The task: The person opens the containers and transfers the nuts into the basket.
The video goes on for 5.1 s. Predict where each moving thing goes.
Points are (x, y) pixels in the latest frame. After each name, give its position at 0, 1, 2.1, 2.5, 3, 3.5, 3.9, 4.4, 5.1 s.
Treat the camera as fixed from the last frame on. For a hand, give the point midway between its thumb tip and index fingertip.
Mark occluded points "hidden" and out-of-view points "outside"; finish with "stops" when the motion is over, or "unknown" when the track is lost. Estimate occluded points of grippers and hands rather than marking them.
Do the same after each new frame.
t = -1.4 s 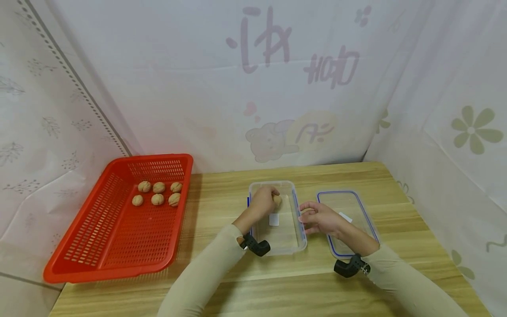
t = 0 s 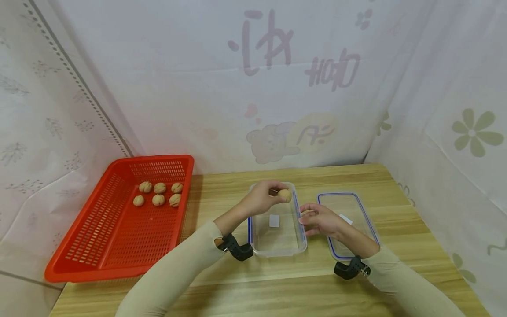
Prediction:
light brown walnut: (284, 195) (248, 186) (177, 190) (164, 199) (166, 211) (172, 213) stops
left hand: (282, 194) (244, 186) (170, 191) (158, 199) (160, 212) (164, 215) (168, 218) (168, 217) unknown

